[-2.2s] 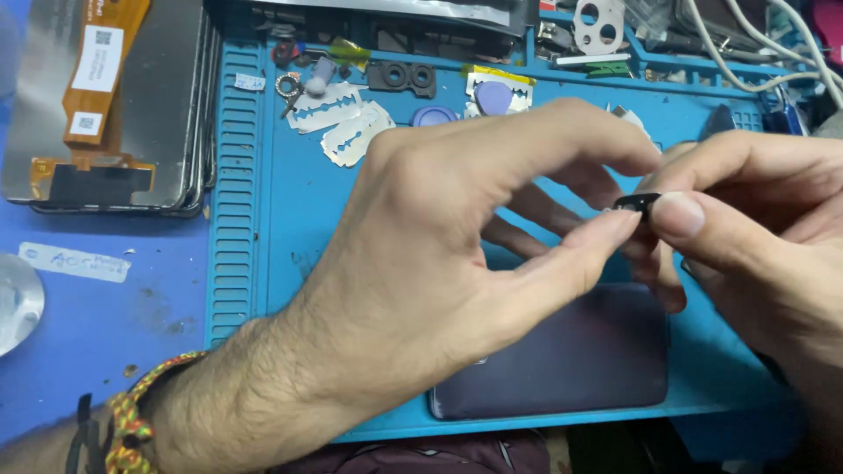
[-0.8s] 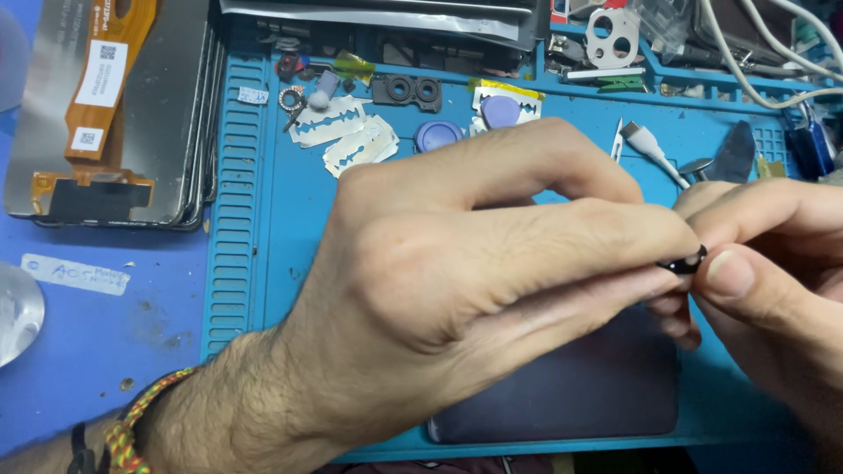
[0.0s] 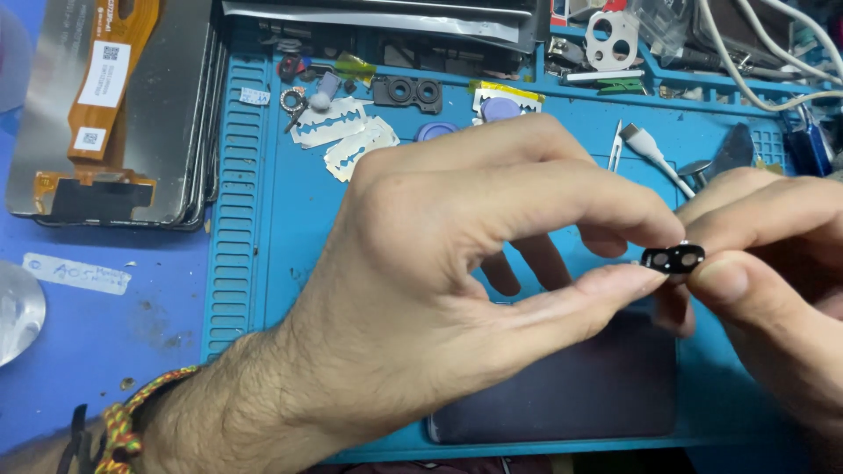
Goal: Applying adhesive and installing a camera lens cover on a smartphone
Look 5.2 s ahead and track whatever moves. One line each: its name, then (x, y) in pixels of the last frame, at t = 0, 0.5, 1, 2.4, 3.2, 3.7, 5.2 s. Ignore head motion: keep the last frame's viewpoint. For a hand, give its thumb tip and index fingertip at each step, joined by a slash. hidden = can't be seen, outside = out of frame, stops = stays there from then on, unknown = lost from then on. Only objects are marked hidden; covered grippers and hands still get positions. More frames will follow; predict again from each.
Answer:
small black camera lens cover: (673, 259) (699, 277) (696, 281) (706, 289) (709, 286) hidden (710, 261)
left hand: (617, 211)/(628, 229) (627, 244)/(638, 269) (631, 244)/(644, 275) (623, 250)/(643, 295) (624, 256)/(646, 315) (626, 267)/(644, 326) (644, 281)/(662, 332)
right hand: (706, 265)/(678, 257) (738, 270)/(707, 262) (731, 269)/(711, 281) (750, 281)/(703, 271) (751, 289)/(700, 264) (704, 309)/(700, 276) (682, 278)/(657, 258)

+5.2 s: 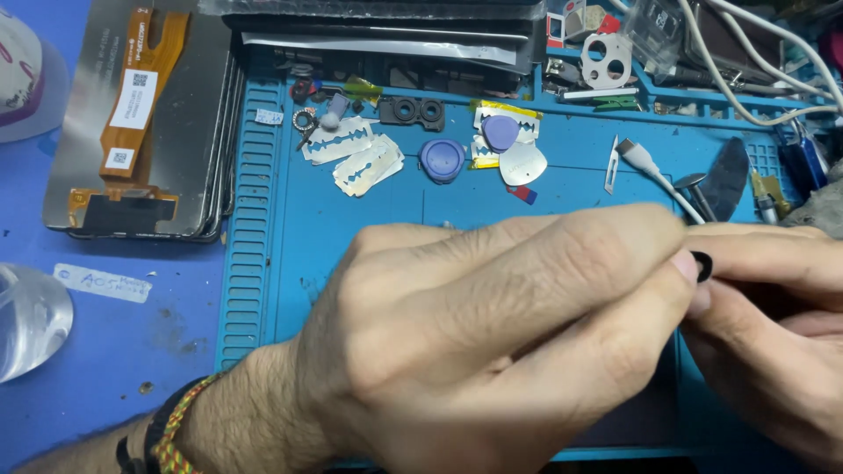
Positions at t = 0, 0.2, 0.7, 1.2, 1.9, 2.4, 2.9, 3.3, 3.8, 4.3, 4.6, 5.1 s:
small black camera lens cover: (698, 267) (715, 261) (701, 269) (694, 266) (698, 271) (695, 270) (698, 273) (698, 268) (605, 257) (598, 263) (607, 266) (615, 264)
left hand: (626, 283)/(646, 331) (625, 286)/(645, 332) (593, 302)/(614, 346) (584, 274)/(603, 319) (579, 274)/(595, 312) (605, 299)/(615, 336) (602, 298)/(610, 330) (584, 268)/(588, 301) (585, 244)/(585, 271) (585, 247)/(582, 274) (610, 254)/(605, 271) (630, 273)/(619, 278)
right hand: (677, 285)/(653, 266) (698, 292)/(687, 263) (714, 302)/(698, 263) (702, 299)/(680, 268) (721, 311)/(694, 277) (725, 307)/(689, 280) (719, 310)/(691, 278) (731, 284)/(700, 262) (669, 244)/(643, 225) (620, 259)/(608, 256) (615, 261)/(598, 269) (613, 255)/(606, 267)

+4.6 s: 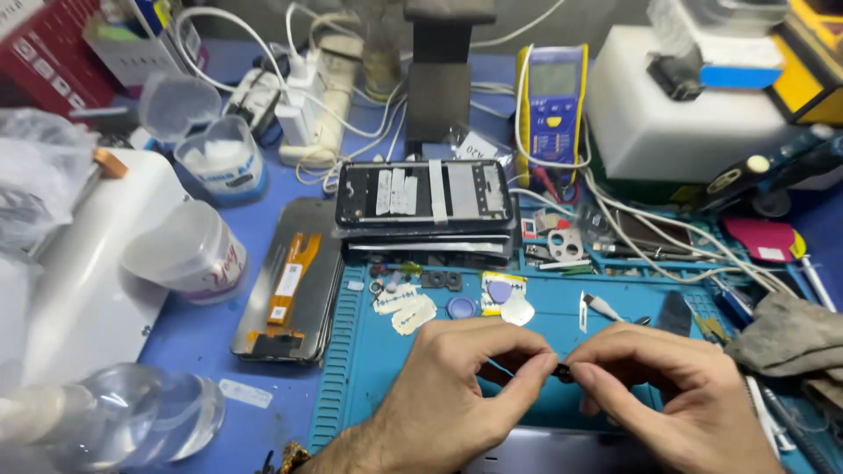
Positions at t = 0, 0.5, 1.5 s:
left hand: (549, 359)/(551, 370) (563, 370)/(560, 375) (561, 368)/(561, 369)

